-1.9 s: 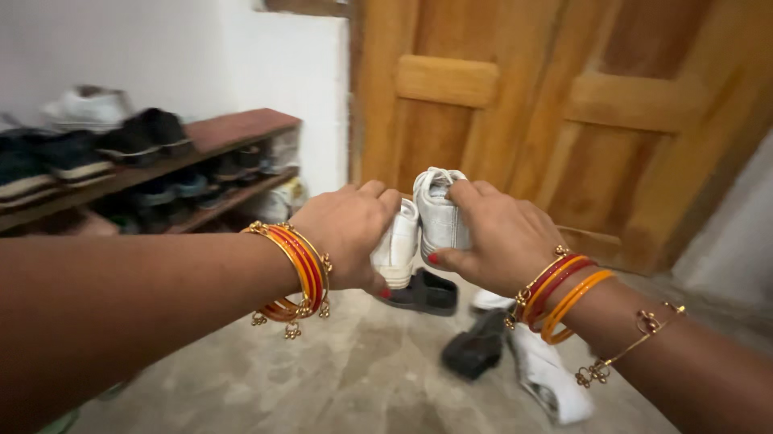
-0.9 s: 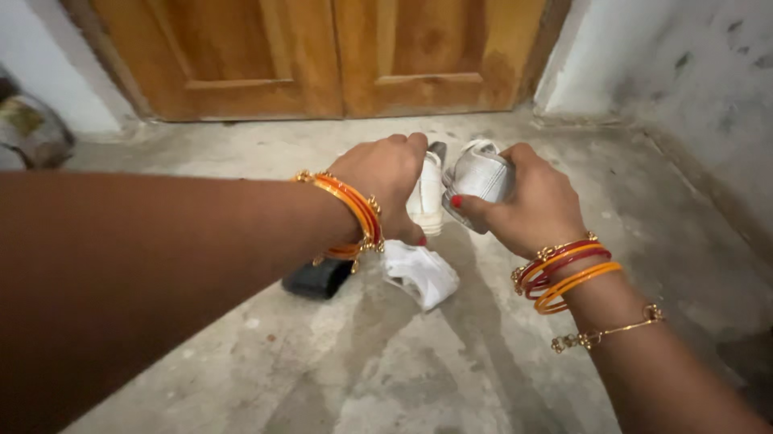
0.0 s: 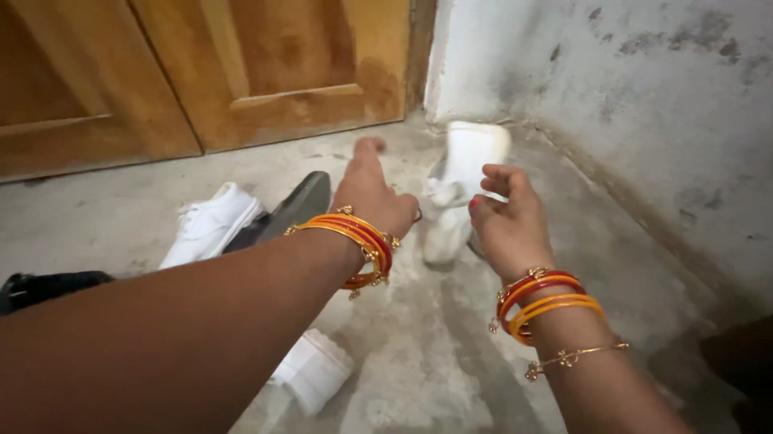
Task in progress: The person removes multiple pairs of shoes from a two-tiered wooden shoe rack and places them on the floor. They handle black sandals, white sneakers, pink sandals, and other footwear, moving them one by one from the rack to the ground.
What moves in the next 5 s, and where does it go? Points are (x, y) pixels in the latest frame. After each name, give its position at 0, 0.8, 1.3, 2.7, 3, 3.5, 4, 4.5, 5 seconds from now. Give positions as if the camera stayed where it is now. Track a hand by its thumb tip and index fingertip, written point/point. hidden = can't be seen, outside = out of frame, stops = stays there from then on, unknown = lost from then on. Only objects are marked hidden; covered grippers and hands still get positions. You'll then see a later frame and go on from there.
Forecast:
left hand: (404, 202)/(378, 150) (267, 265)/(263, 217) outside unknown
right hand: (477, 199)/(488, 168) (339, 203)/(346, 180) (29, 211)/(52, 181) unknown

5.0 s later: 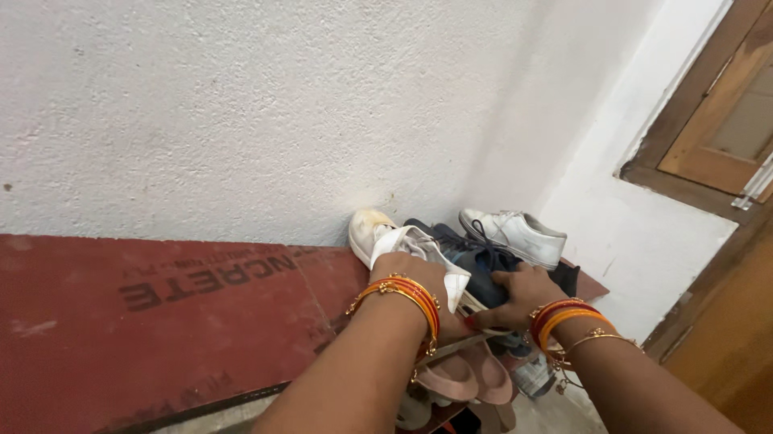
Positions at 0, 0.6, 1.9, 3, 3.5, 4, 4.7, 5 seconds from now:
stained white canvas shoe: (405, 251) (405, 253) (399, 273) outside hidden hidden hidden hidden
navy sneaker with cream sole: (465, 275) (465, 279) (456, 276) outside outside outside hidden hidden
left hand: (462, 331)/(433, 282) (436, 336)/(423, 292) (434, 365)/(424, 310) outside outside unknown
right hand: (473, 327)/(495, 286) (460, 335)/(482, 305) (474, 368)/(470, 301) outside unknown

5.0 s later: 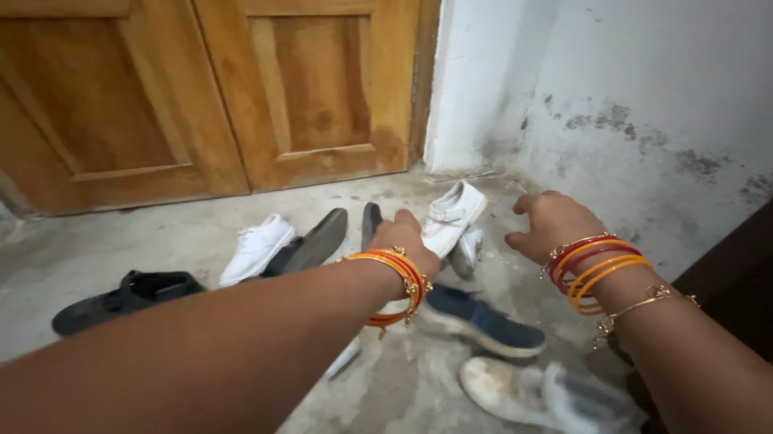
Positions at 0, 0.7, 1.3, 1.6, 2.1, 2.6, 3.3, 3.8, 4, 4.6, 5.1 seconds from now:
left hand: (432, 259)/(407, 230) (231, 269)/(233, 235) outside unknown
right hand: (512, 241)/(523, 212) (320, 232)/(331, 190) outside outside unknown

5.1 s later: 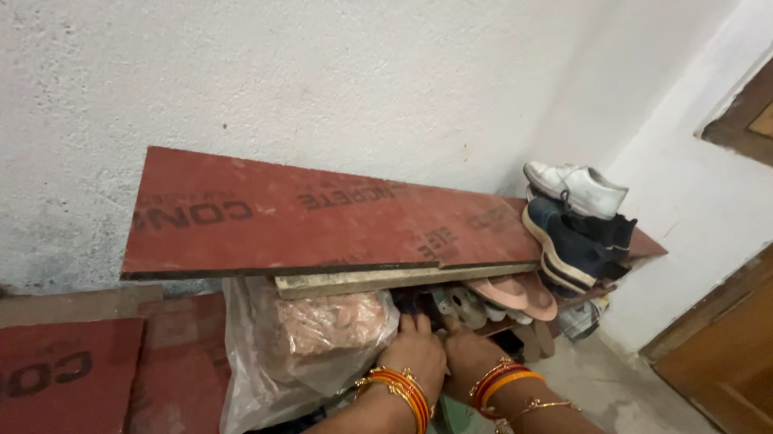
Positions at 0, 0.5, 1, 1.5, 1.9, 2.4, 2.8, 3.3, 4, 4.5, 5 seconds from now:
small red and navy sneaker: (408, 309) (415, 320) (458, 353) outside outside outside outside outside stops
small red and navy sneaker: hidden (449, 311) (508, 347) outside outside outside outside hidden hidden hidden hidden
left hand: (431, 367)/(421, 345) (454, 363)/(460, 345) (527, 414)/(544, 371) outside outside outside outside outside outside outside outside
right hand: (442, 380)/(432, 344) (474, 360)/(465, 339) (548, 391)/(542, 372) outside outside outside outside outside outside outside outside

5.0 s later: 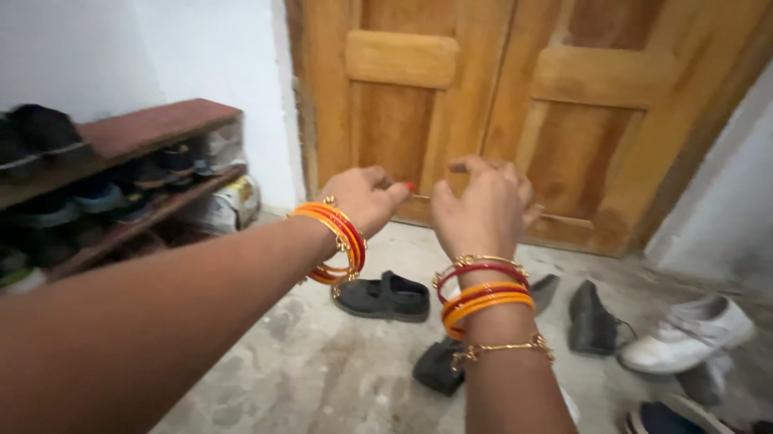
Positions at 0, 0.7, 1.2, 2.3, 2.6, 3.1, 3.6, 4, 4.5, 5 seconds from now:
left hand: (406, 187)/(388, 190) (273, 198)/(263, 193) (42, 242)/(42, 214) outside outside outside outside outside outside outside
right hand: (444, 188)/(456, 168) (343, 211)/(358, 191) (194, 238)/(218, 215) outside outside outside outside outside outside outside

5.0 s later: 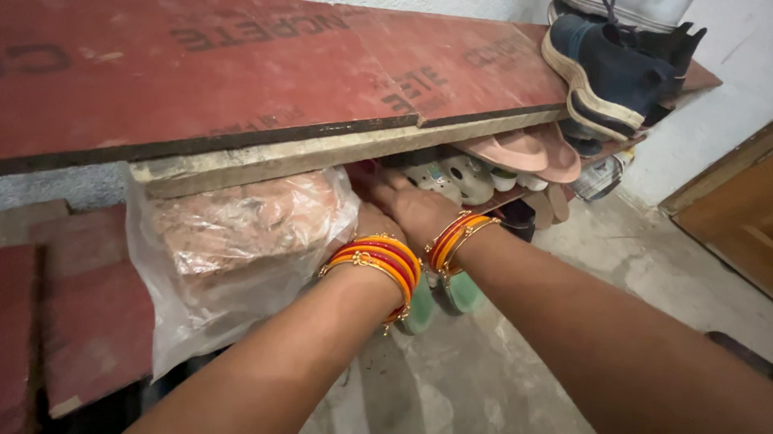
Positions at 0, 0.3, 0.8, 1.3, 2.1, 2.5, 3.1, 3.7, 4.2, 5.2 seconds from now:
small pink flip-flop: hidden hidden hidden (363, 221) (552, 259) outside outside outside outside outside
small pink flip-flop: (365, 172) (373, 184) (375, 183) (381, 200) (607, 327) outside outside outside outside hidden
left hand: (404, 280)/(399, 242) (405, 279)/(398, 243) (406, 280)/(395, 244) (414, 284)/(410, 254) (566, 365)/(585, 310) outside outside outside outside outside
right hand: (385, 228)/(367, 191) (388, 238)/(380, 193) (393, 244)/(373, 189) (412, 287)/(390, 207) (629, 390)/(610, 310) outside outside outside outside outside

